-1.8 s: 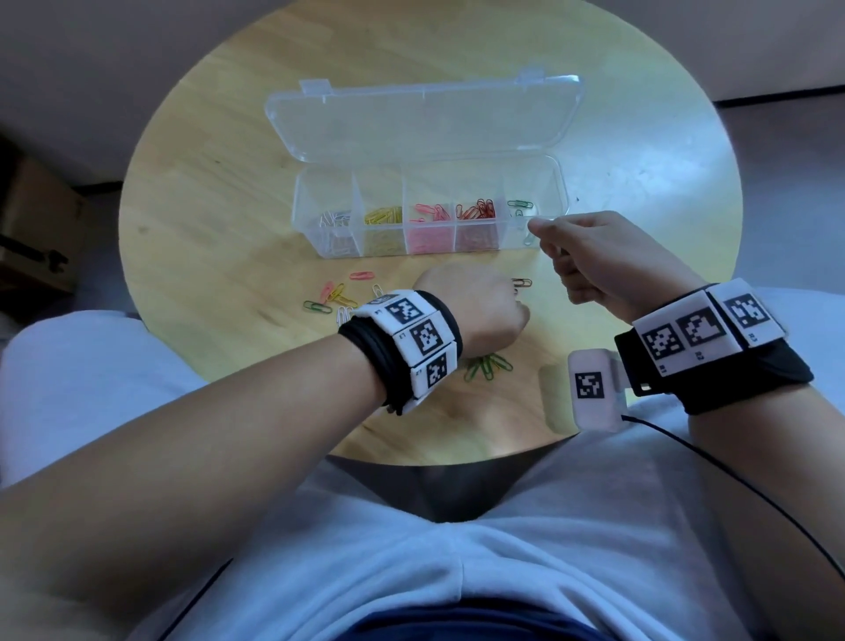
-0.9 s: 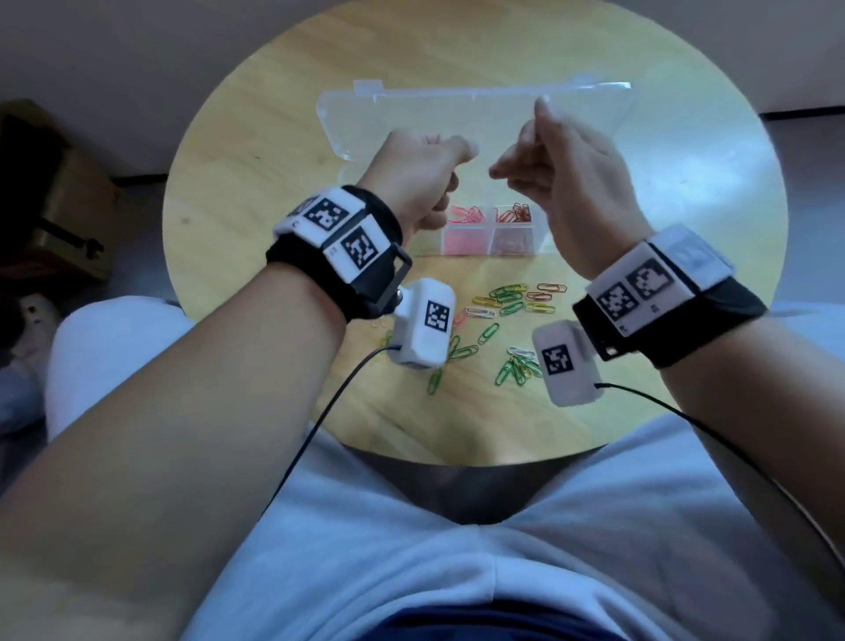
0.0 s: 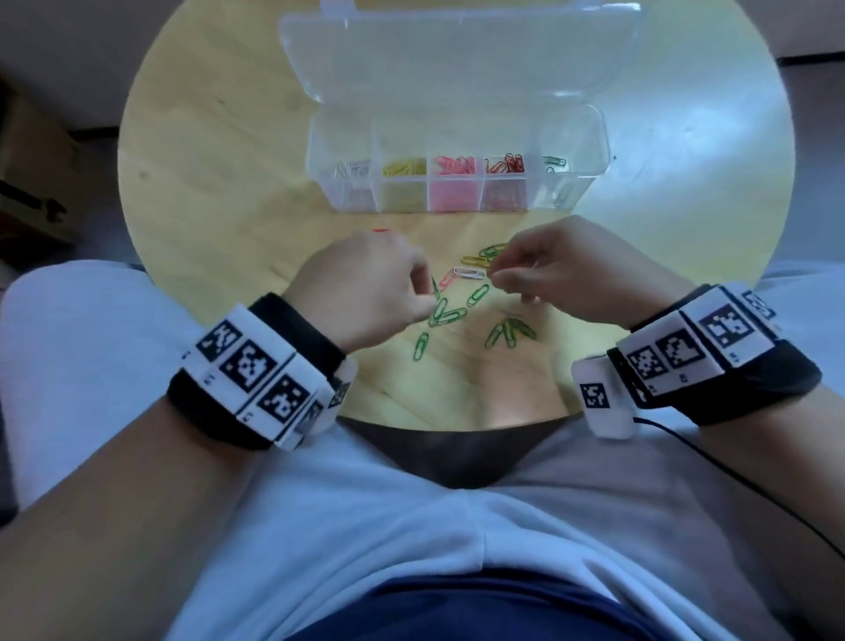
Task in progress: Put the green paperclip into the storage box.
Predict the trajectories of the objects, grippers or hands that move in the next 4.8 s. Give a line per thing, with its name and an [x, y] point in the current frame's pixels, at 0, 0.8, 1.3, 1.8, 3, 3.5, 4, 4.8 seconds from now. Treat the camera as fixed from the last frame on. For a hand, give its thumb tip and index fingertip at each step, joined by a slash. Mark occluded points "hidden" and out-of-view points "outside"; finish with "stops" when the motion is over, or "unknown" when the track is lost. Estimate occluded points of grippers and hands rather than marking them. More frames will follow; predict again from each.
green paperclip: [477, 295] [477, 295] [477, 295] [441, 315] hidden hidden hidden hidden
green paperclip: [438, 312] hidden hidden [415, 301] hidden [392, 313] [400, 318] hidden
green paperclip: [421, 346] hidden hidden [398, 311] hidden [366, 325] stops
left hand: [436, 300]/[425, 308] [429, 340]/[442, 327] [430, 332]/[444, 319] [405, 290]/[422, 292] [419, 270]/[399, 292] [389, 230]/[407, 252] [400, 309]/[401, 305] [433, 243]/[412, 272]
right hand: [492, 277]/[490, 280] [493, 296]/[495, 300] [475, 294]/[470, 298] [453, 326]/[458, 313] [456, 341]/[480, 327] [483, 260]/[486, 273] [455, 319]/[446, 315] [506, 245]/[525, 243]

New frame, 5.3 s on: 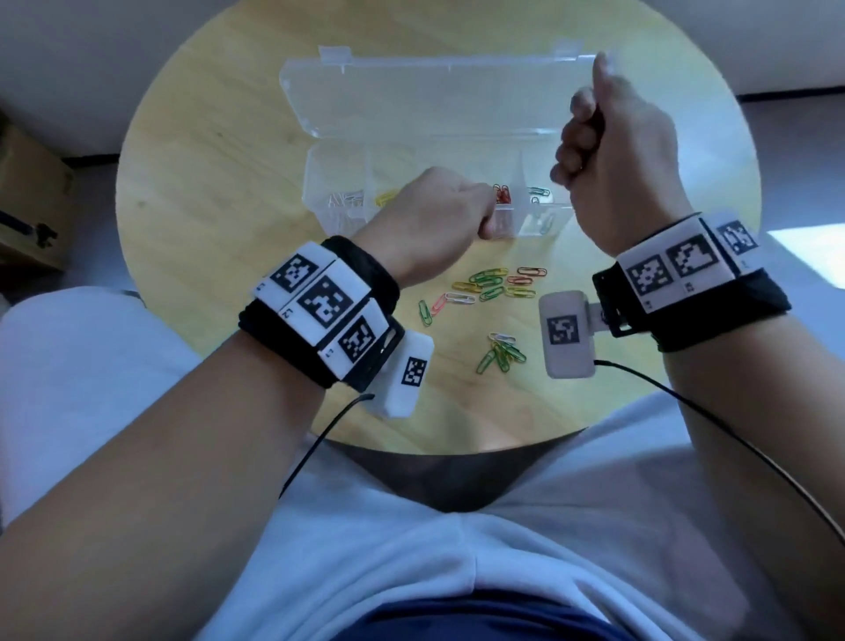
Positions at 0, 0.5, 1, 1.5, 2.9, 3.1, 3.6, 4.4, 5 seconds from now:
green paperclip: [425, 312] [425, 312] [425, 312] [425, 312] [449, 323] [446, 328] hidden hidden hidden
green paperclip: [366, 350] [366, 350] [366, 350] [366, 350] [405, 356] [409, 359] hidden hidden hidden
green paperclip: [370, 335] [370, 335] [370, 335] [370, 335] [370, 335] [370, 335] [370, 335] [370, 335] [417, 332]
left hand: [481, 205]/[481, 237] [590, 140]/[582, 178] [588, 163]/[585, 148] [394, 286]/[390, 291] [412, 356]/[408, 341] [406, 356]/[415, 349] [336, 285]/[335, 311] [380, 303]/[392, 291] [376, 295]/[366, 308]
right hand: [599, 62]/[588, 118] [683, 58]/[639, 92] [681, 63]/[654, 102] [464, 275]/[461, 277] [454, 334]/[463, 324] [447, 342]/[462, 328] [456, 298]/[466, 299] [417, 306]/[410, 322] [428, 331]/[407, 326]

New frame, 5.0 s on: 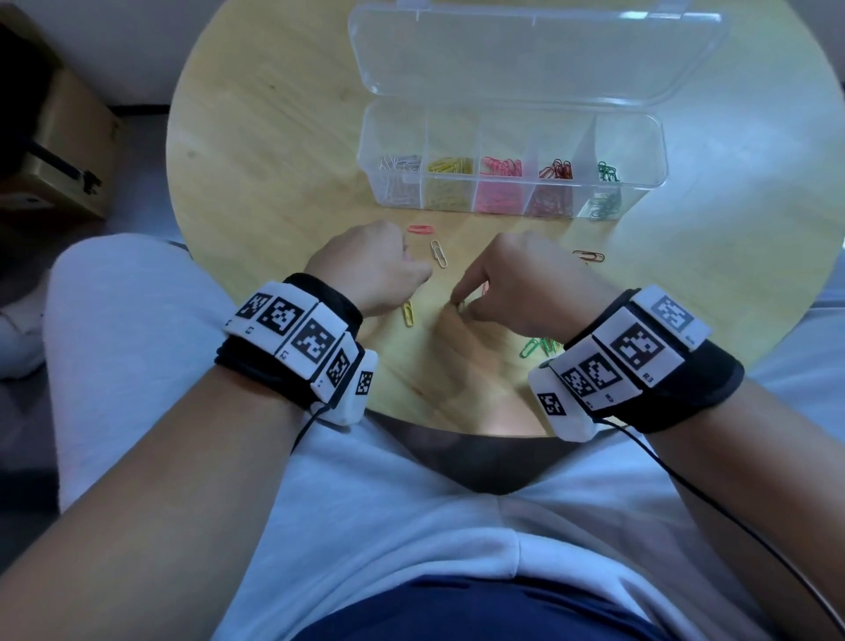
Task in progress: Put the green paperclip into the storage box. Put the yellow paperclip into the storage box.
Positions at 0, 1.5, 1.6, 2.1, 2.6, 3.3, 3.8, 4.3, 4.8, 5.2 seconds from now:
green paperclip: [529, 349] [529, 349] [529, 349] [529, 349] [529, 349] [512, 335] [500, 325] hidden hidden hidden
left hand: [417, 265]/[404, 277] [435, 264]/[424, 271] [431, 259]/[418, 280] [555, 149]/[553, 192] [641, 129]/[631, 144] [547, 344]/[546, 321] [490, 313]/[510, 303] [495, 311]/[510, 301] [519, 305]/[520, 326] [521, 303]/[532, 298]
right hand: [466, 308]/[445, 300] [659, 158]/[654, 160] [684, 134]/[685, 135] [722, 12]/[689, 53] outside/[803, 48] [579, 313]/[578, 301] [543, 342]/[550, 299] [569, 282]/[558, 277] [610, 233]/[599, 236] [540, 259]/[540, 265]

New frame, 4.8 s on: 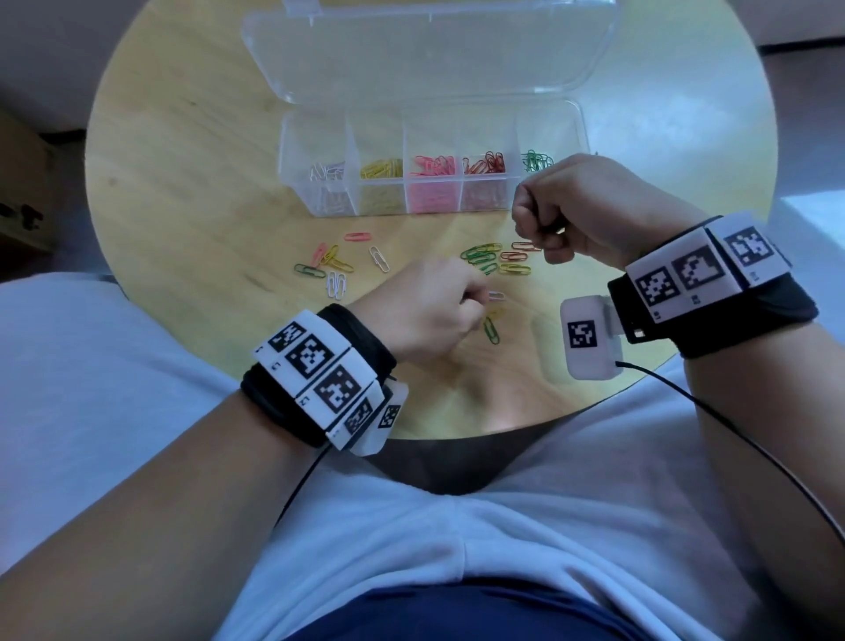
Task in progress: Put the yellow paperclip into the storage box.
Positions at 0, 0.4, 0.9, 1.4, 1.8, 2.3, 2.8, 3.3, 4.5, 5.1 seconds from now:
green paperclip: [491, 330] [491, 330] [491, 330] [491, 330] [491, 333] [466, 302] [437, 265] [401, 220] hidden hidden
green paperclip: hidden [467, 339] [464, 345] hidden hidden hidden hidden [408, 225] hidden hidden
green paperclip: [482, 259] [482, 259] [482, 259] [482, 259] [482, 259] [484, 268] [486, 276] hidden hidden hidden
left hand: [470, 304]/[474, 325] [472, 302]/[482, 296] [464, 340]/[464, 342] [455, 318]/[454, 337] [482, 334]/[511, 335] [482, 332]/[482, 326] [469, 327]/[456, 331] [406, 196]/[416, 206] [488, 204]/[478, 228] [554, 73]/[572, 73]
right hand: [551, 222]/[539, 227] [488, 255]/[490, 260] [485, 276]/[484, 270] [506, 203]/[522, 226] [507, 166]/[549, 167] [473, 268]/[480, 263] [493, 275]/[487, 265] [484, 302]/[502, 287] [611, 5]/[625, 70] [685, 5]/[659, 41]

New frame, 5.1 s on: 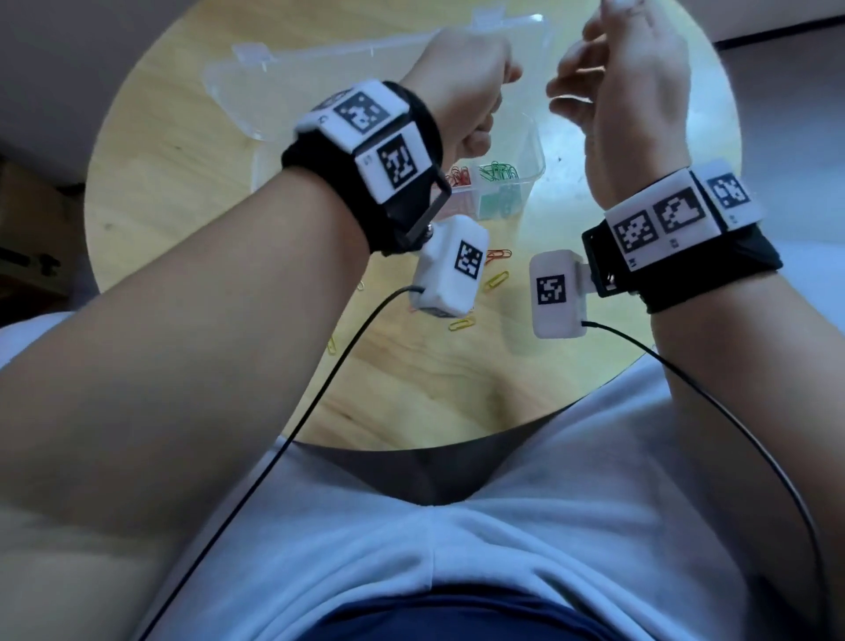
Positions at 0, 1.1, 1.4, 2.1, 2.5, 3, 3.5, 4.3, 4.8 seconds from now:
yellow paperclip: hidden [434, 272] [438, 274] hidden hidden hidden hidden [361, 259] [327, 221]
yellow paperclip: [461, 324] [461, 324] [461, 324] [461, 324] hidden hidden hidden [365, 263] [331, 224]
left hand: [495, 85]/[510, 83] [433, 275]/[446, 268] [439, 281]/[442, 266] [432, 264]/[445, 278] [461, 324]/[454, 322] [460, 322]/[450, 319] [465, 320]/[450, 316] [358, 257]/[356, 250] [322, 141]/[307, 150]
right hand: [606, 11]/[587, 46] [493, 288]/[475, 281] [477, 291]/[484, 272] [488, 221]/[472, 237] [462, 257]/[464, 252] [456, 233]/[462, 253] [487, 191]/[480, 200] [473, 213]/[472, 226] [377, 192]/[361, 188]

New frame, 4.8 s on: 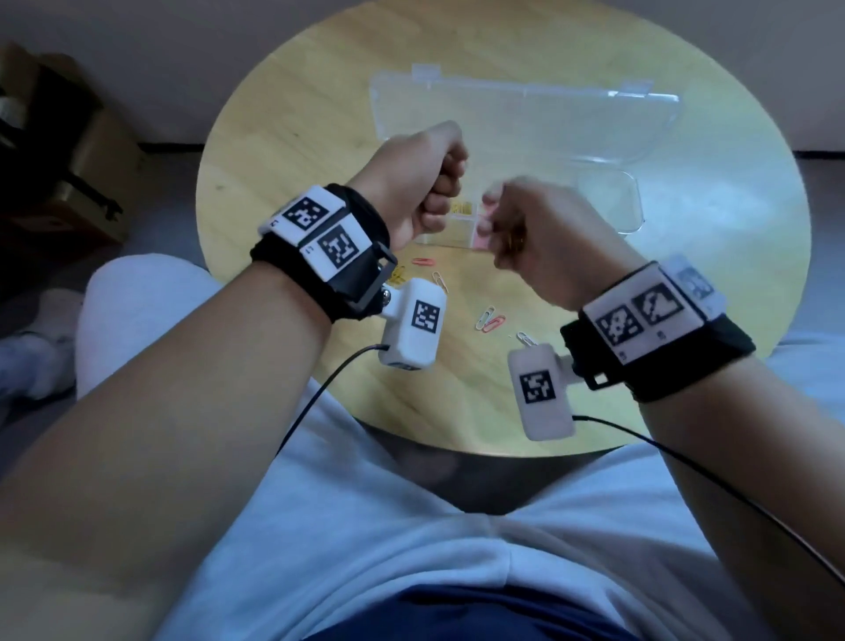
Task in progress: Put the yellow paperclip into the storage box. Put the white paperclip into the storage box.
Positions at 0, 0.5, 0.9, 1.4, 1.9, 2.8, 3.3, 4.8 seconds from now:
yellow paperclip: [447, 229] [425, 192] hidden hidden hidden hidden hidden hidden
yellow paperclip: [447, 233] [425, 195] hidden hidden hidden hidden hidden hidden
white paperclip: [527, 340] [527, 340] [527, 340] [526, 331] [525, 323] hidden hidden [494, 233]
white paperclip: [485, 317] [485, 317] [485, 317] [485, 317] [485, 317] [485, 317] [485, 317] [488, 228]
white paperclip: hidden hidden hidden hidden [448, 293] [376, 236] hidden hidden
left hand: [461, 161]/[453, 166] [459, 150]/[465, 163] [479, 129]/[483, 148] [448, 289]/[460, 277] [440, 301]/[456, 292] [388, 261]/[393, 259] [412, 299]/[392, 294] [396, 174]/[374, 177]
right hand: [493, 214]/[485, 208] [482, 100]/[468, 133] [541, 224]/[526, 228] [523, 348]/[524, 331] [514, 348]/[515, 336] [514, 349]/[536, 343] [529, 298]/[539, 287] [474, 227]/[483, 217]

